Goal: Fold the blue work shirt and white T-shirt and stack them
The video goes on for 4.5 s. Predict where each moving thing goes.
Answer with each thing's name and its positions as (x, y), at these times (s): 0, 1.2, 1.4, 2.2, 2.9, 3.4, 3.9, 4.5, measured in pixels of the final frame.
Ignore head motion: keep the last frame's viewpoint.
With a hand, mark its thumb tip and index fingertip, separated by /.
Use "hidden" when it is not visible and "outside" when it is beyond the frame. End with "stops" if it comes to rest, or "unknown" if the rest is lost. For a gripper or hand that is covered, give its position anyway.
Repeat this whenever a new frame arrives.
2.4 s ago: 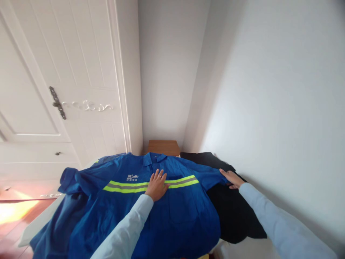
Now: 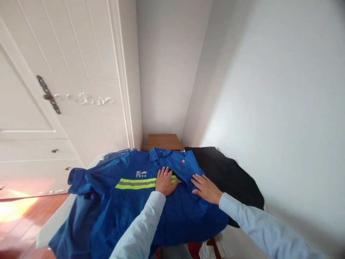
bright blue work shirt with wide reflective stripe: (162, 204) (165, 203) (164, 205) (164, 205) (167, 212) (164, 211) (163, 210) (167, 208)
left hand: (177, 179)/(172, 171) (180, 181)/(179, 175) (180, 181)/(180, 176) (81, 164)/(82, 164) (117, 209)/(126, 192) (115, 210)/(124, 202) (112, 203)/(119, 197) (139, 204)/(135, 193)
right hand: (191, 192)/(189, 180) (202, 187)/(200, 176) (207, 190)/(205, 180) (207, 192)/(205, 180) (175, 181)/(173, 170) (141, 155)/(141, 155) (135, 156)/(136, 153) (140, 184)/(138, 174)

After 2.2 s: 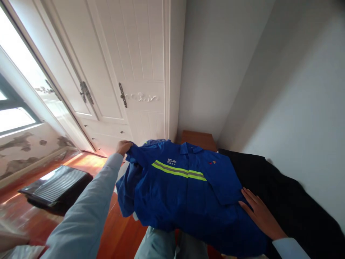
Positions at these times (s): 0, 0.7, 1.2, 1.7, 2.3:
bright blue work shirt with wide reflective stripe: (188, 196) (185, 202) (182, 200) (181, 197) (185, 198)
left hand: (135, 140)/(135, 141) (152, 177)/(158, 168) (150, 179)/(156, 176) (149, 173)/(154, 171) (167, 182)/(165, 173)
right hand: (239, 203)/(239, 190) (200, 175)/(200, 165) (173, 144)/(174, 145) (169, 144)/(170, 143) (169, 168)/(169, 159)

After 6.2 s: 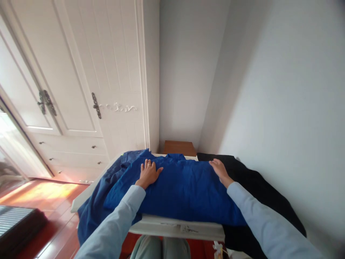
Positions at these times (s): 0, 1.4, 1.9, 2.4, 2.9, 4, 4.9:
bright blue work shirt with wide reflective stripe: (181, 189) (177, 185) (175, 188) (174, 190) (176, 189) (169, 179) (172, 183)
left hand: (161, 166)/(155, 163) (139, 148)/(139, 148) (162, 157)/(161, 151) (166, 164)/(162, 159) (173, 161)/(171, 155) (186, 201)/(179, 185) (141, 218)/(136, 208)
right hand: (209, 160)/(210, 158) (210, 153)/(208, 151) (191, 158)/(191, 152) (183, 165)/(186, 159) (178, 165)/(181, 158) (180, 186)/(178, 177) (228, 196)/(229, 186)

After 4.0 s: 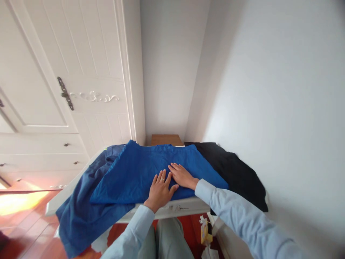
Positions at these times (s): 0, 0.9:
left hand: (177, 185)/(169, 173) (134, 206)/(128, 199)
right hand: (171, 173)/(168, 166) (212, 177)/(213, 169)

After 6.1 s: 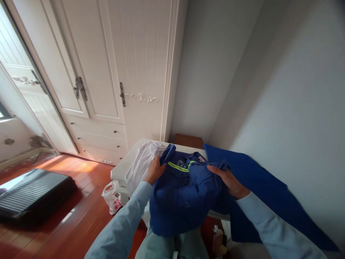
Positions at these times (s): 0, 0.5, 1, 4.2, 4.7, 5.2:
darker blue work shirt with flap pockets: (183, 193) (199, 203) (210, 162) (205, 190) (205, 189) (201, 194)
left hand: (164, 163)/(163, 156) (167, 158)/(167, 160) (141, 115)/(140, 115) (170, 153)/(165, 146) (169, 147)/(169, 147) unknown
right hand: (207, 167)/(205, 166) (240, 194)/(238, 187) (258, 142)/(263, 134) (252, 173)/(256, 167) (231, 169)/(227, 164) (228, 165)/(222, 159)

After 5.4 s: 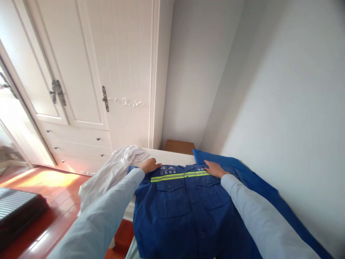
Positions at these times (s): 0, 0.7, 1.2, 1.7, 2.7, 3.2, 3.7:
darker blue work shirt with flap pockets: (191, 209) (187, 208) (186, 204) (183, 187) (174, 203) stops
left hand: (160, 164)/(156, 166) (157, 163)/(156, 155) (146, 164)/(142, 163) unknown
right hand: (205, 168)/(203, 163) (206, 168)/(198, 159) (210, 170)/(208, 167) (244, 149)/(250, 149) unknown

